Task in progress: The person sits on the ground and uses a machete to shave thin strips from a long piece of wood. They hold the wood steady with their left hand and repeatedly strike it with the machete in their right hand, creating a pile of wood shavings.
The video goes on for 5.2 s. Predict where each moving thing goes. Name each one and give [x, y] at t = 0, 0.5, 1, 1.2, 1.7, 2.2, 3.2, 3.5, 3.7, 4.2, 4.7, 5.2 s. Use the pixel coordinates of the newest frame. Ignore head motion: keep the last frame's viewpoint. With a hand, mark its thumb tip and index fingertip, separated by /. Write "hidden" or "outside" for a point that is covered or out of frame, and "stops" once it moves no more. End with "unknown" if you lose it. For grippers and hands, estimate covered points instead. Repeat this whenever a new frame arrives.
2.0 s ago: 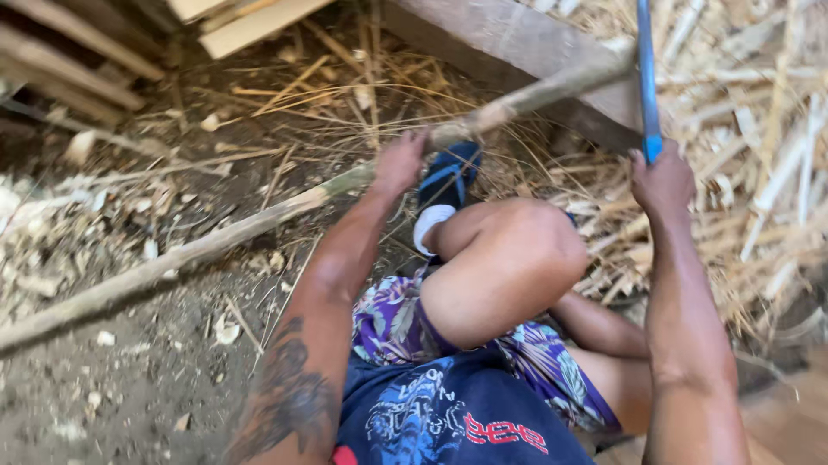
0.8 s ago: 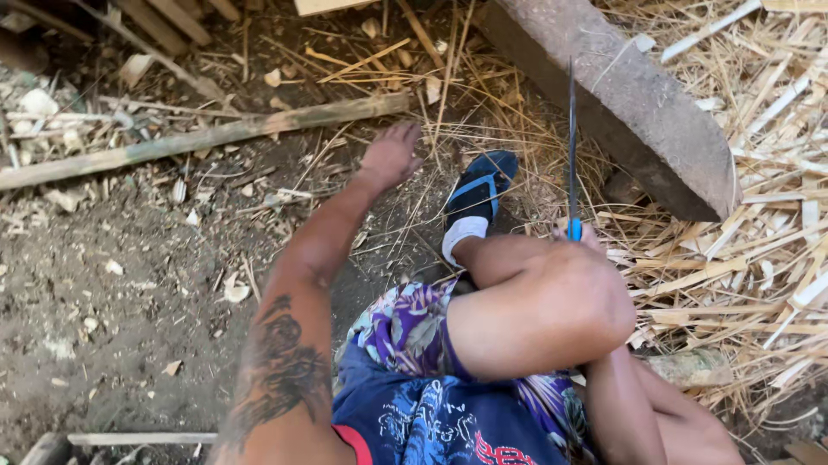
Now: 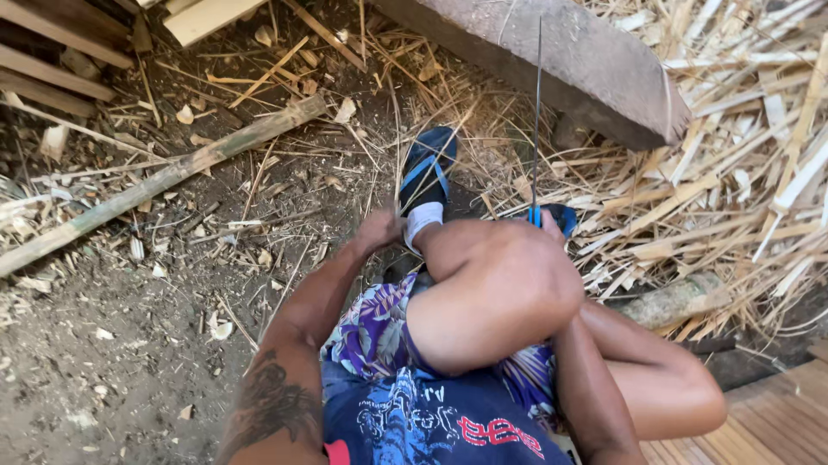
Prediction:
machete with blue handle: [537, 136] [630, 183] [635, 199] [596, 168] [579, 109] [592, 104] [618, 144] [596, 128] [464, 134] [538, 104] [579, 65] [609, 70]
long pale bamboo slat: hidden outside outside outside outside outside [578, 62] [588, 72] [591, 77] [571, 80] [567, 76] [524, 93]
left hand: [402, 210]/[392, 195] outside unknown
right hand: [513, 225]/[525, 228] [566, 248]/[569, 253] [578, 255]/[578, 260] [556, 233]/[560, 239] [539, 166]/[537, 169] [551, 168]/[545, 174] [562, 199]/[578, 197] [579, 202]/[595, 199] [519, 196]/[542, 188] [546, 167]/[570, 165] [576, 142]/[597, 146] [609, 129]/[626, 145]

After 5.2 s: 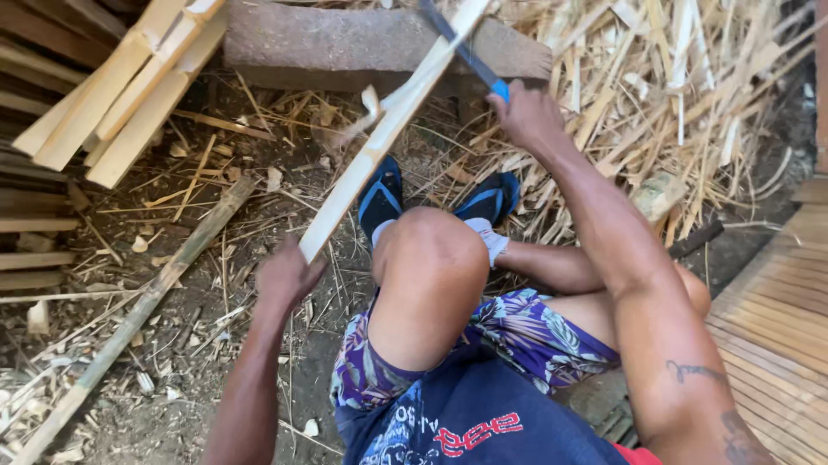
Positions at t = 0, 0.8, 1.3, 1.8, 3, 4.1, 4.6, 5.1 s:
machete with blue handle: [463, 52] [380, 124] [444, 49] [464, 49] [434, 63] [455, 66] [358, 143] [446, 58]
long pale bamboo slat: [408, 101] [383, 141] [364, 158] [327, 190] [320, 221] [303, 219] [336, 218] [325, 221]
long thin bamboo strip: hidden hidden hidden [332, 154] [376, 179] hidden hidden hidden
left hand: [324, 260]/[294, 241] [331, 230]/[316, 224] [321, 242]/[298, 240] [300, 274]/[282, 222] [305, 261]/[280, 262] [378, 152]/[360, 141] [337, 235]/[320, 231] [322, 252]/[304, 242]
right hand: [489, 97]/[512, 104] [449, 152]/[466, 141] [466, 108]/[491, 99] [487, 86]/[511, 86] [465, 105]/[490, 105] [468, 123]/[493, 123] [440, 162]/[459, 146] [476, 104]/[503, 100]

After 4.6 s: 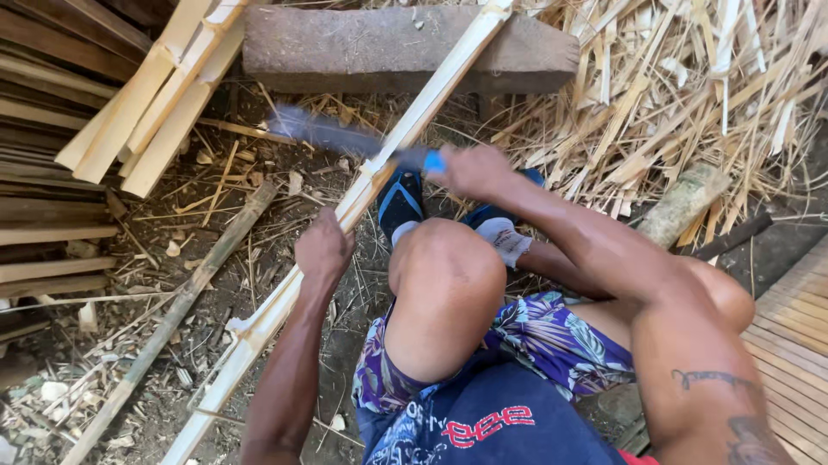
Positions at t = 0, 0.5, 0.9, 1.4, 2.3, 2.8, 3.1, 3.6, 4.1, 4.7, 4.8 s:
machete with blue handle: [362, 142] [453, 50] [484, 25] [517, 14] [370, 136] [458, 46] [401, 83] [504, 33] [519, 36] [458, 48] [359, 148]
long pale bamboo slat: [343, 217] [332, 221] [324, 223] [331, 226] [337, 217] [350, 216] [337, 226] [318, 236] [332, 217] [344, 218] [341, 224]
left hand: [344, 234]/[327, 231] [329, 252]/[311, 242] [318, 269]/[295, 255] [300, 298]/[277, 279] [370, 190]/[353, 177] [334, 246]/[319, 231] [321, 273]/[302, 265] [345, 237]/[309, 182] [380, 191]/[363, 170] [318, 262]/[304, 246] [328, 257]/[309, 246]
right hand: [447, 160]/[468, 142] [484, 98]/[514, 92] [501, 94]/[529, 90] [519, 59]/[545, 61] [451, 144]/[479, 129] [495, 94]/[525, 86] [494, 83]/[522, 80] [518, 77]/[542, 83] [526, 75]/[540, 97] [488, 101]/[510, 107] [473, 113]/[497, 111]

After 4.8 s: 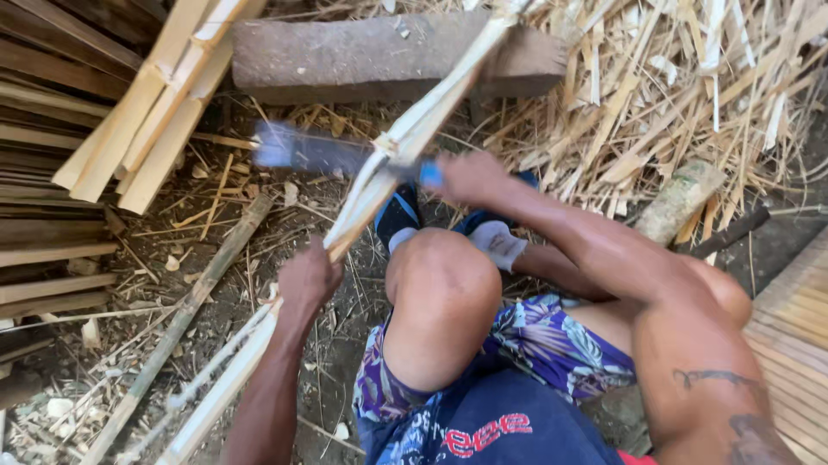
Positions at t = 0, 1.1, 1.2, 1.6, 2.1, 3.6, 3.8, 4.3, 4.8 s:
machete with blue handle: [356, 158] [456, 48] [352, 164] [686, 29] [611, 111] outside outside [568, 89] [569, 87]
long pale bamboo slat: [339, 235] [344, 230] [343, 230] [308, 239] [361, 219] [416, 210] stops
long thin bamboo strip: hidden hidden hidden [332, 204] [277, 317] [503, 187] [466, 158] [436, 141] hidden
left hand: [328, 267]/[309, 256] [312, 279]/[300, 273] [325, 271]/[310, 264] [310, 272]/[284, 253] [345, 197]/[344, 187] [361, 263]/[356, 262] [443, 178]/[444, 163] [497, 111]/[494, 113] [693, 167]/[726, 164]
right hand: [469, 120]/[493, 117] [472, 108]/[497, 124] [443, 148]/[473, 140] [679, 29]/[665, 69] [580, 181]/[569, 193] outside outside [559, 151]/[557, 160] [549, 153]/[549, 161]

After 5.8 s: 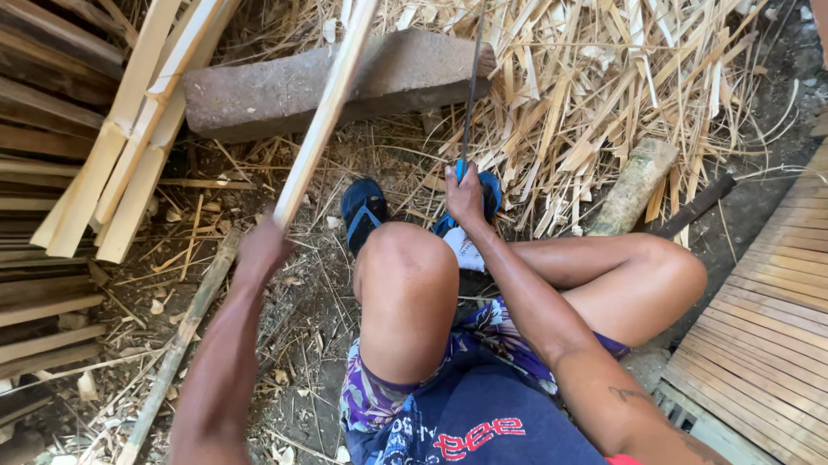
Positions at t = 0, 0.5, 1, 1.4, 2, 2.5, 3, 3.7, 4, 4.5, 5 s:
machete with blue handle: [470, 103] [472, 97] [466, 114] [473, 117] [454, 119] [314, 164] [352, 111] [304, 200] [350, 115] [350, 104] [324, 134]
long pale bamboo slat: [291, 194] [290, 239] [292, 236] [317, 219] [277, 166] [337, 141] [348, 126] [346, 125] [331, 149] [315, 180] [305, 207]
left hand: [291, 238]/[269, 206] [262, 253]/[223, 224] [255, 326]/[227, 303] [308, 260]/[286, 240] [246, 275]/[225, 255] [344, 228]/[323, 219] [340, 230]/[321, 221] [326, 253]/[305, 245] [318, 271]/[287, 256] [313, 265]/[284, 260] [308, 259]/[288, 255]
right hand: [449, 169]/[458, 172] [450, 175]/[458, 181] [448, 182]/[457, 186] [451, 182]/[460, 188] [444, 189]/[455, 190] [381, 203]/[401, 190] [402, 169]/[424, 157] [397, 161]/[418, 146] [387, 158]/[411, 149] [388, 147]/[413, 139] [382, 162]/[406, 148]

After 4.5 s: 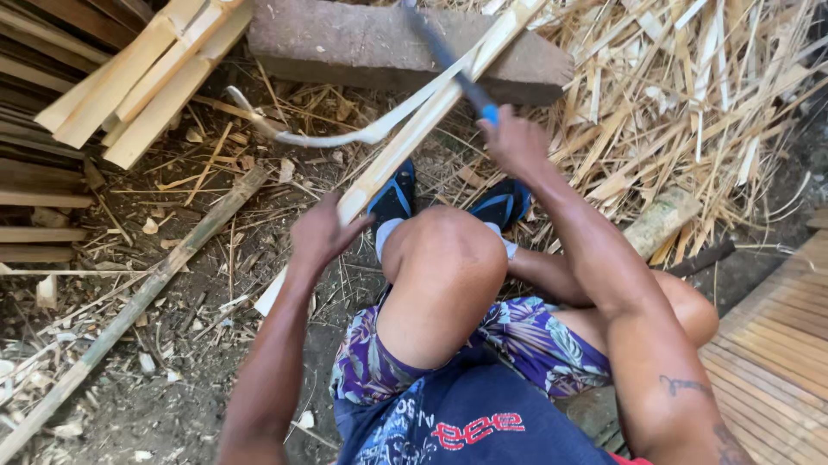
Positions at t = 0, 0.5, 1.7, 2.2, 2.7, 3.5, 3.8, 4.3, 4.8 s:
machete with blue handle: [453, 67] [413, 90] [455, 52] [472, 53] [364, 135] [546, 53] [438, 73] [395, 144] [517, 44]
long pale bamboo slat: [411, 136] [389, 160] [328, 205] [323, 225] [336, 226] [355, 197] [348, 215] [347, 215] [349, 224]
left hand: [369, 222]/[335, 209] [363, 215]/[341, 205] [342, 231]/[318, 217] [357, 219]/[332, 209] [334, 249]/[308, 235] [428, 152]/[405, 119] [409, 165]/[397, 147] [367, 230]/[341, 216] [334, 269]/[308, 253]
right hand: [479, 122]/[502, 121] [466, 135]/[489, 128] [477, 103]/[502, 102] [478, 106]/[499, 111] [447, 149]/[469, 134] [546, 86]/[558, 100] [477, 131]/[502, 131] [460, 171]/[482, 156] [519, 92]/[536, 100]

